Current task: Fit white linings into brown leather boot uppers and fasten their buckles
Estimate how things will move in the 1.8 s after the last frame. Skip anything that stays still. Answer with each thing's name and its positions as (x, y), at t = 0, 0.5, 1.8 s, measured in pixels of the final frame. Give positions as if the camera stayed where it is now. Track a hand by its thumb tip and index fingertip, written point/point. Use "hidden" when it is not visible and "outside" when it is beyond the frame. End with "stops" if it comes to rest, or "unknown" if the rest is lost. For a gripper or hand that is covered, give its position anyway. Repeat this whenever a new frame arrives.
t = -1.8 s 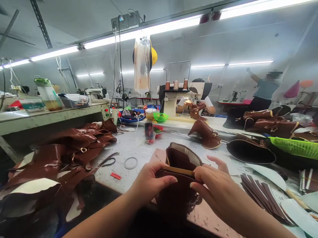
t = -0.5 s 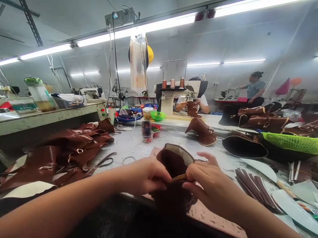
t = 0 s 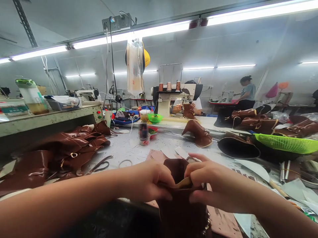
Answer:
brown boot upper with dark lining: (182, 202) (178, 201) (192, 201)
left hand: (169, 201)/(172, 206) (163, 202)/(162, 201) (188, 186)/(185, 181)
right hand: (192, 195)/(201, 200) (194, 199)/(197, 198) (214, 183)/(224, 189)

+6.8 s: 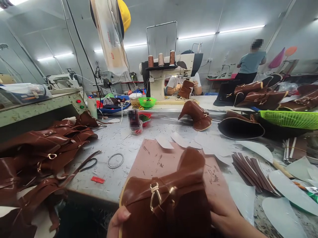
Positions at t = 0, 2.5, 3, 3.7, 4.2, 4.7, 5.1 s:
brown boot upper with dark lining: (169, 198) (161, 170) (160, 170) (159, 172) (172, 172) (176, 165) (171, 164)
right hand: (190, 208)/(181, 209) (155, 190)/(156, 186) (159, 187)/(157, 182) (192, 196)/(192, 178) (179, 175)/(177, 173) (180, 192)/(175, 183) (182, 191)/(179, 185)

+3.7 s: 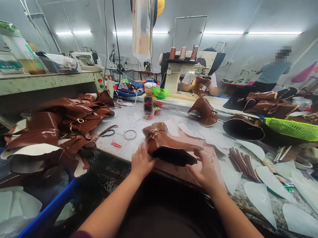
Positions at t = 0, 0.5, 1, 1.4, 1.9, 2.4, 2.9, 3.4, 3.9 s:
brown boot upper with dark lining: (166, 144) (179, 143) (182, 140) (178, 140) (179, 145) (180, 144) (178, 141) (179, 137) (178, 143)
left hand: (151, 156)/(146, 144) (180, 124)/(179, 126) (170, 179)/(172, 174) (175, 177)/(173, 162) (173, 162)/(168, 163) (172, 164)/(168, 164) (178, 180)/(185, 167) (188, 181)/(191, 169) (165, 165)/(165, 162)
right hand: (191, 162)/(192, 152) (185, 143)/(183, 144) (183, 155)/(179, 151) (184, 157)/(182, 155) (189, 162)/(190, 165) (188, 166)/(188, 164) (193, 159)/(196, 162) unknown

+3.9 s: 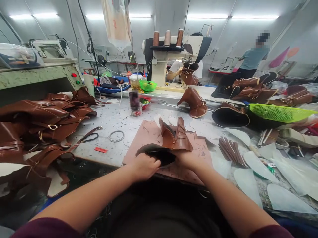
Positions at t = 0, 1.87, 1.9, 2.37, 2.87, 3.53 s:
brown boot upper with dark lining: (169, 142) (177, 146) (178, 146) (176, 146) stops
left hand: (156, 168)/(156, 164) (171, 179)/(168, 171) (171, 177)/(169, 169) (176, 174)/(179, 169) (173, 172)/(174, 170) (167, 166)/(173, 162)
right hand: (173, 156)/(165, 147) (170, 162)/(165, 152) (172, 162)/(167, 152) (183, 161)/(174, 150) (181, 170)/(173, 154) (188, 178)/(174, 167)

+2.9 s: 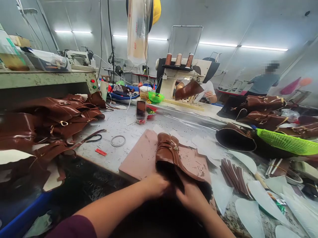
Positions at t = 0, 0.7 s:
left hand: (170, 188)/(171, 186) (164, 179)/(171, 176)
right hand: (178, 186)/(172, 168) (184, 197)/(171, 182)

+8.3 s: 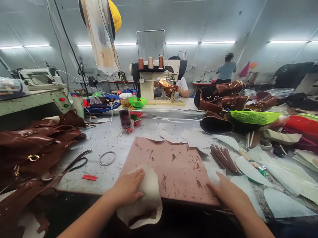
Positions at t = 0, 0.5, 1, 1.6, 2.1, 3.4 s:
brown boot upper with cream inside: (142, 202) (140, 200) (142, 208) (137, 212) (138, 215) (119, 197)
white half-moon lining piece: (215, 172) (215, 172) (215, 172) (143, 183) (143, 184) (128, 152)
left hand: (139, 196)/(143, 173) (140, 187)/(144, 175) (139, 189)/(142, 175) (132, 188)/(134, 173) (130, 182)/(133, 177) (103, 162)/(104, 169)
right hand: (208, 179)/(214, 173) (216, 188)/(210, 179) (219, 178)/(208, 169) (152, 184)/(148, 180) (152, 184)/(147, 181) (165, 171)/(158, 160)

